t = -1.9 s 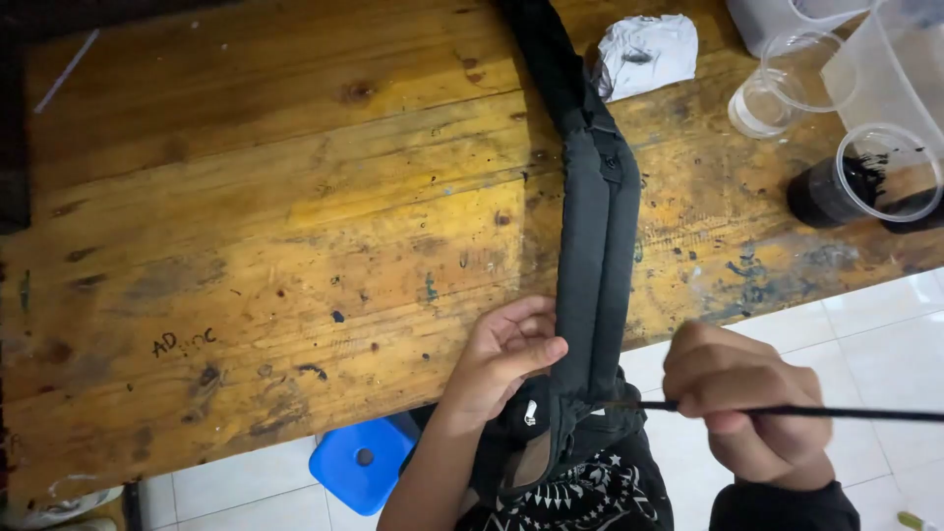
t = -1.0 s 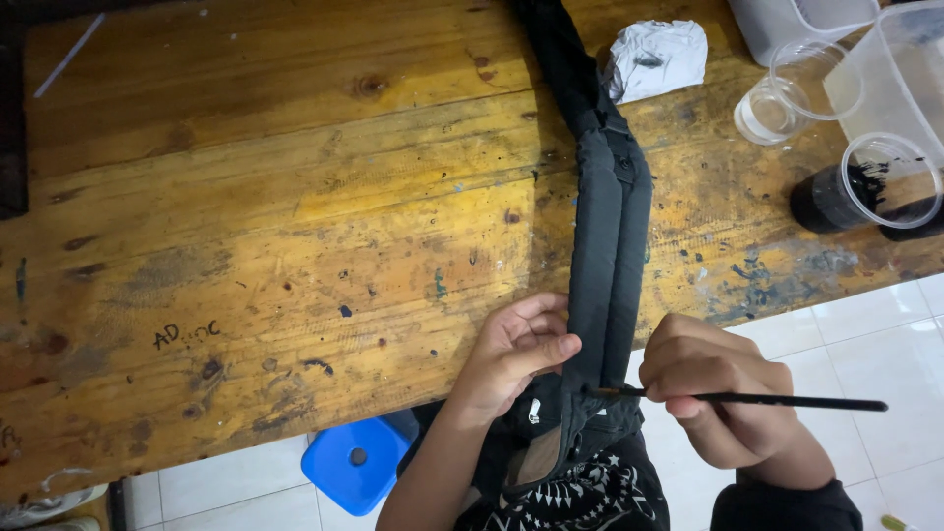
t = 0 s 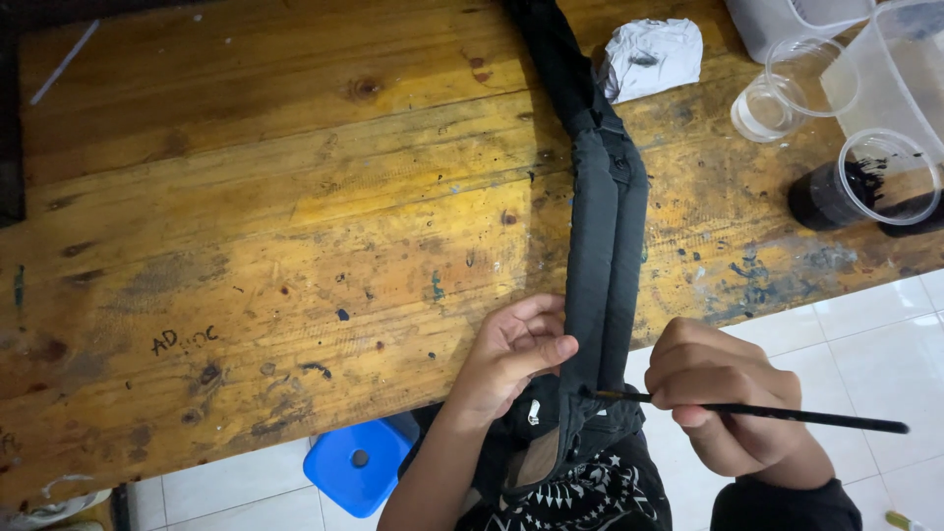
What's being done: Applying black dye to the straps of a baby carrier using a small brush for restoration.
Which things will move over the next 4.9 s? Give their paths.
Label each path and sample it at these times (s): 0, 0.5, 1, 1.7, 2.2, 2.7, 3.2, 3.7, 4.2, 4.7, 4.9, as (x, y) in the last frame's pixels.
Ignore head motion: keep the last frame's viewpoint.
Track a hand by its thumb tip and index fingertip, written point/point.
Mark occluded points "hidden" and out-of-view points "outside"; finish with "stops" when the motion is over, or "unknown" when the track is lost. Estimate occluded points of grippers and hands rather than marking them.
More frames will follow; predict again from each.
thin black paintbrush: (745, 410) (739, 416) (744, 421) (783, 409) (753, 431) outside outside outside (930, 305) (697, 328) (664, 322)
left hand: (575, 343)/(582, 309) (577, 344)/(581, 309) (577, 344)/(581, 310) (577, 344)/(584, 310) (578, 344)/(586, 309) (570, 347)/(574, 312) (557, 326)/(576, 303) (548, 322)/(571, 304) (557, 328)/(573, 316) (559, 333)/(573, 315) (558, 336)/(571, 316)
right hand: (685, 406)/(658, 398) (678, 413)/(651, 405) (679, 417)/(656, 411) (717, 407)/(686, 397) (683, 421)/(656, 415) (934, 413)/(822, 380) outside/(943, 193) outside/(927, 185) outside/(885, 311) (655, 348)/(636, 357) (630, 343)/(618, 355)

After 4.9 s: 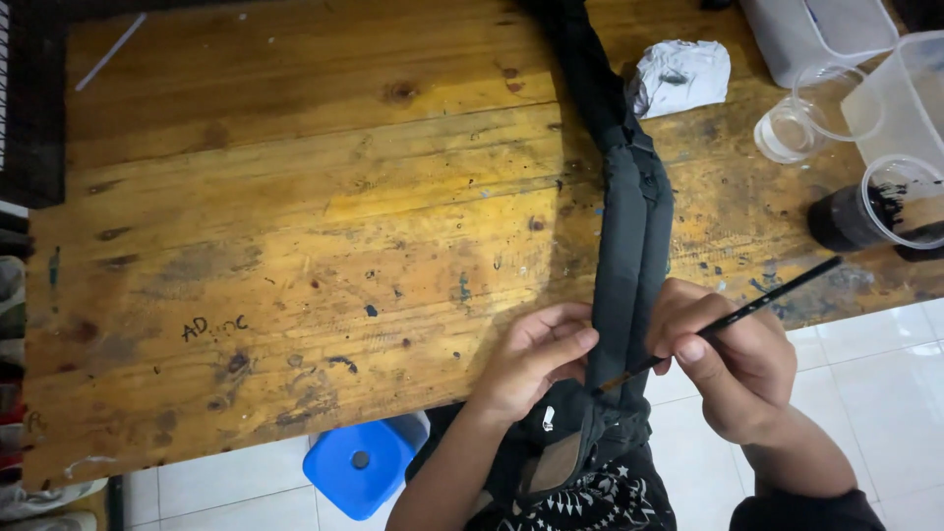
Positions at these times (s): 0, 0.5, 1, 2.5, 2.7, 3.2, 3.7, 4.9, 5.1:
black baby carrier with padded strap: (627, 317) (624, 318) (627, 318) (627, 320) (627, 320) (627, 321) (628, 321) (617, 324) (624, 336)
thin black paintbrush: (720, 324) (719, 335) (719, 339) (734, 373) (730, 373) (740, 381) (735, 366) (755, 371) (755, 385)
left hand: (592, 339)/(603, 321) (593, 341)/(602, 320) (594, 342)/(601, 319) (596, 340)/(607, 323) (594, 339)/(606, 322) (595, 340)/(607, 323) (595, 340)/(603, 320) (601, 452)/(592, 359) (604, 437)/(593, 381)
right hand: (687, 344)/(669, 357) (677, 357)/(662, 366) (673, 356)/(658, 368) (683, 384)/(659, 388) (679, 383)/(655, 387) (686, 389)/(666, 393) (675, 375)/(654, 379) (793, 367)/(760, 374) (812, 378)/(772, 381)

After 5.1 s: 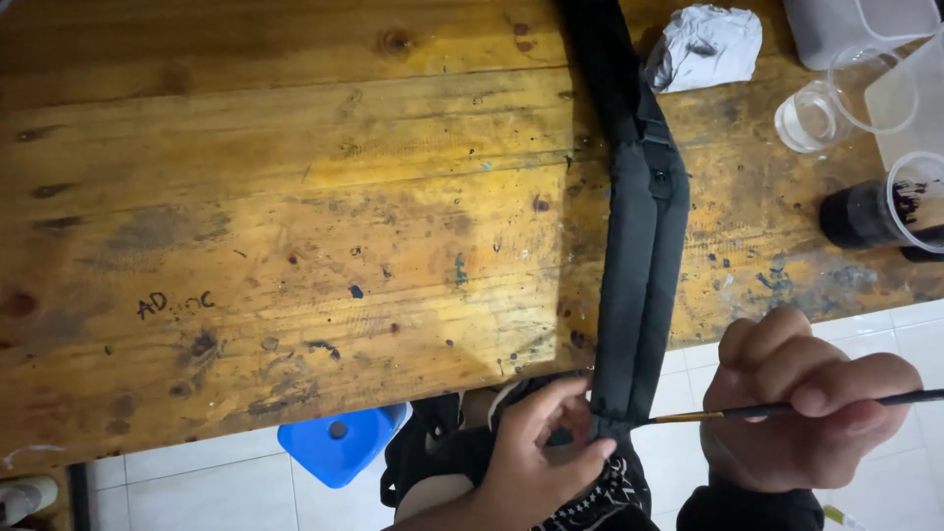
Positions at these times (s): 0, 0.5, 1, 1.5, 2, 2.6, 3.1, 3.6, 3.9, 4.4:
thin black paintbrush: (797, 407) (764, 403) (739, 409) (739, 406) (738, 408) (742, 412) (746, 413) (755, 407) (753, 403) (751, 411)
left hand: (608, 439)/(596, 377) (575, 442)/(593, 396) (555, 439)/(583, 393) (552, 443)/(585, 393) (550, 445)/(585, 394) (554, 445)/(587, 396) (554, 447)/(587, 399) (558, 452)/(589, 399) stops
right hand: (872, 409)/(812, 402) (789, 401)/(763, 404) (747, 410)/(734, 410) (737, 405)/(725, 408) (722, 409)/(716, 411) (725, 414)/(716, 414) (757, 409)/(741, 414) (753, 404)/(745, 414) (733, 401)/(727, 407) (715, 413)/(712, 412)

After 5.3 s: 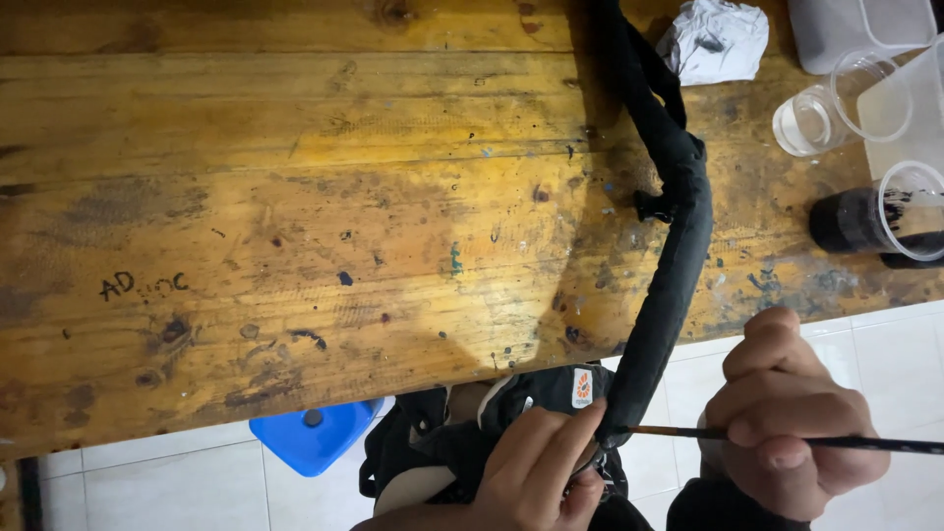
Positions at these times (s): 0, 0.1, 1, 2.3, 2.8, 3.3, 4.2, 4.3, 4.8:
black baby carrier with padded strap: (653, 333) (654, 334) (652, 351) (656, 349) stops
thin black paintbrush: (782, 440) (787, 447) (741, 502) outside (719, 526) outside (800, 519) stops
left hand: (562, 447)/(598, 403) (577, 456)/(600, 405) (588, 461)/(602, 405) (594, 455)/(602, 398) (598, 458)/(601, 400) (599, 462)/(601, 407) (590, 466)/(609, 412) stops
right hand: (781, 436)/(755, 431) (808, 445)/(776, 446) (773, 500)/(768, 524) outside/(882, 529) (775, 484)/(719, 530) (809, 513)/(833, 492) (803, 493)/(758, 516) (784, 477)/(737, 518) (787, 492)/(765, 514)

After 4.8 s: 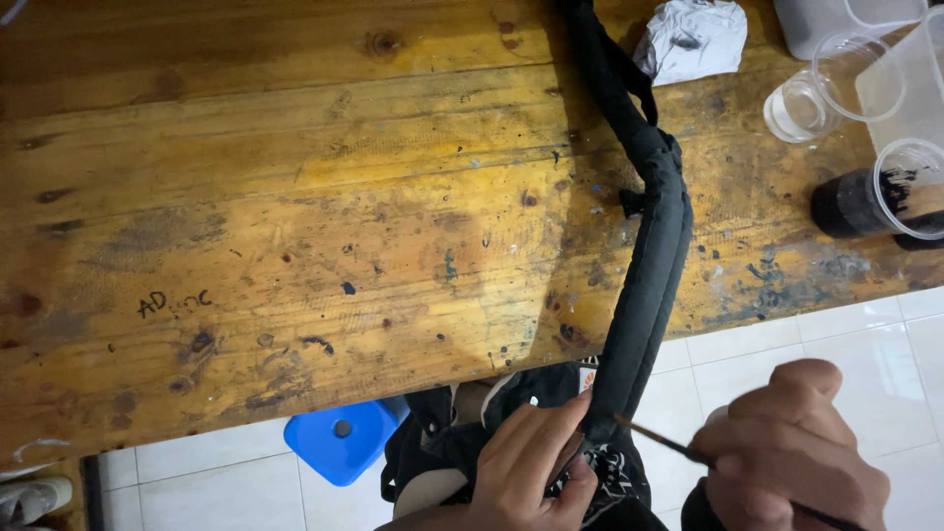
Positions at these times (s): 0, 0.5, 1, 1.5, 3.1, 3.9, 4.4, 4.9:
black baby carrier with padded strap: (633, 336) (634, 338) (635, 338) (640, 337) (608, 283) (594, 269) (597, 271) (625, 273)
thin black paintbrush: (745, 481) (734, 498) (728, 502) (701, 518) outside outside outside (934, 316)
left hand: (571, 449)/(588, 395) (579, 447)/(587, 394) (574, 447)/(589, 396) (585, 446)/(589, 392) (576, 332)/(577, 308) (561, 326)/(558, 306) (562, 330)/(560, 307) (578, 328)/(579, 297)
right hand: (736, 455)/(718, 477) (715, 451)/(712, 507) (722, 488)/(720, 513) (749, 433)/(722, 490) outside outside outside outside/(940, 337)

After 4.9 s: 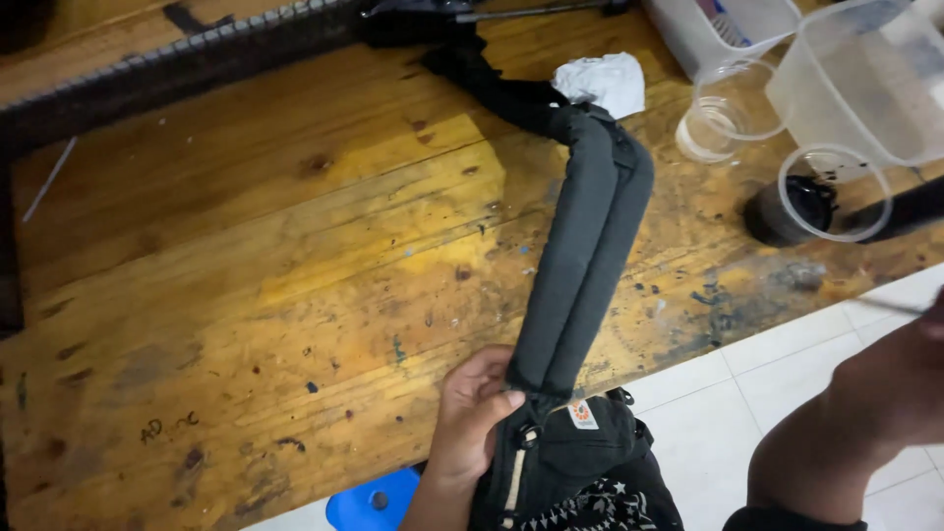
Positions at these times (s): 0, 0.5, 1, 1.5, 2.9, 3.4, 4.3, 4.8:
black baby carrier with padded strap: (561, 332) (558, 331) (542, 338) (495, 336) (475, 339) stops
thin black paintbrush: (917, 311) (748, 413) (729, 415) (726, 388) (690, 395) (696, 362) (693, 364) (624, 477)
left hand: (521, 395)/(523, 361) (520, 402)/(524, 367) (511, 402)/(515, 367) (496, 408)/(497, 356) (484, 403)/(482, 356) (481, 403)/(473, 357) (482, 404)/(478, 353) (487, 405)/(487, 359)
right hand: (937, 305)/(928, 334) (736, 417)/(703, 411) (712, 423)/(679, 414) (664, 408)/(632, 402) (628, 413)/(598, 409) (633, 381)/(606, 378) (660, 382)/(626, 374) (615, 468)/(584, 440)

